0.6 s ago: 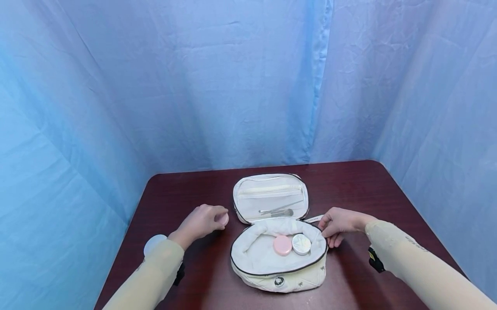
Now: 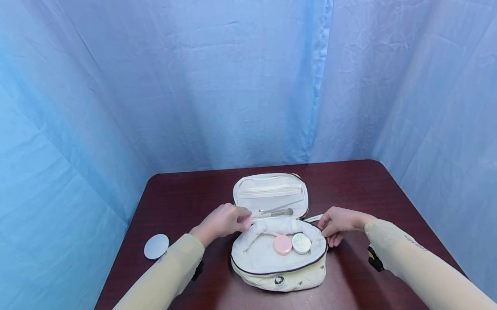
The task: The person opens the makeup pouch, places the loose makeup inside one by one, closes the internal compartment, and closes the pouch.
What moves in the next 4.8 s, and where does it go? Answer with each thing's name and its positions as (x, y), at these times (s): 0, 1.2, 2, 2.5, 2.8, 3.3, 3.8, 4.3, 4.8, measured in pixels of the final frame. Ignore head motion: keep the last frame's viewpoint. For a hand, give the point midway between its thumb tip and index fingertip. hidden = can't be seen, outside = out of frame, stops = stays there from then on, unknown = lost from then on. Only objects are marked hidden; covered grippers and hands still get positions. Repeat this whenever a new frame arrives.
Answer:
round pink compact: (246, 222) (269, 241) (269, 244) (269, 246) stops
left hand: (243, 224) (269, 241) (269, 244) (269, 245) (267, 246) (266, 243) (231, 232) (189, 236) (173, 242)

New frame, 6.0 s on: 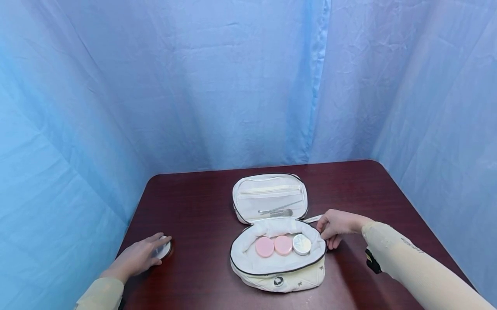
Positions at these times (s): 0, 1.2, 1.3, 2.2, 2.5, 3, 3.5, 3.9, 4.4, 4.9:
round silver compact mirror: (161, 249) (189, 233) (192, 232) (216, 228) (227, 229) (244, 235) (258, 247) (265, 259) (267, 267) (265, 269)
left hand: (169, 249) (194, 234) (198, 233) (221, 231) (232, 232) (247, 237) (262, 252) (269, 263) (270, 272) (267, 274)

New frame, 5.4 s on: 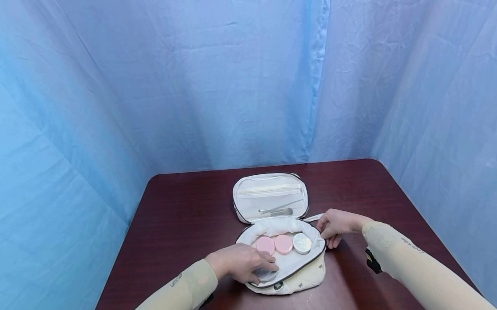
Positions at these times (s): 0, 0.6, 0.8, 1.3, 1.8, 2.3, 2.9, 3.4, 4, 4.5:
round silver compact mirror: (266, 271) (265, 272) (264, 271) (264, 265) (262, 262) stops
left hand: (268, 276) (270, 273) (269, 274) (262, 273) (258, 269) (260, 267) (253, 236) (238, 213) (234, 197) (236, 196)
right hand: (320, 237) (320, 237) (320, 237) (320, 237) (320, 237) (321, 237) (320, 235) (319, 211) (311, 191) (308, 190)

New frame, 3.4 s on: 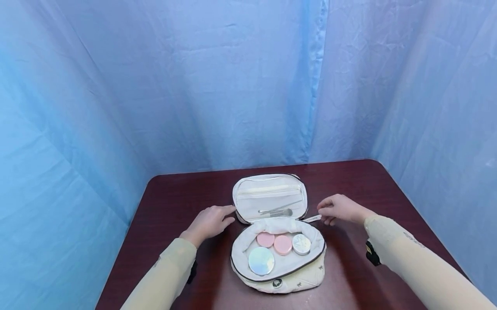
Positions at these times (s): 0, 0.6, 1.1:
left hand: (237, 214) (234, 197) (236, 197)
right hand: (319, 211) (310, 191) (307, 190)

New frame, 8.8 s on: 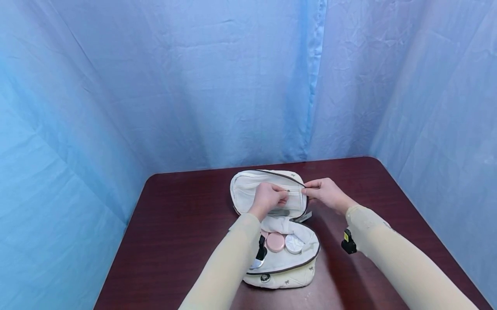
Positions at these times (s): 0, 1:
left hand: (288, 194) (277, 194)

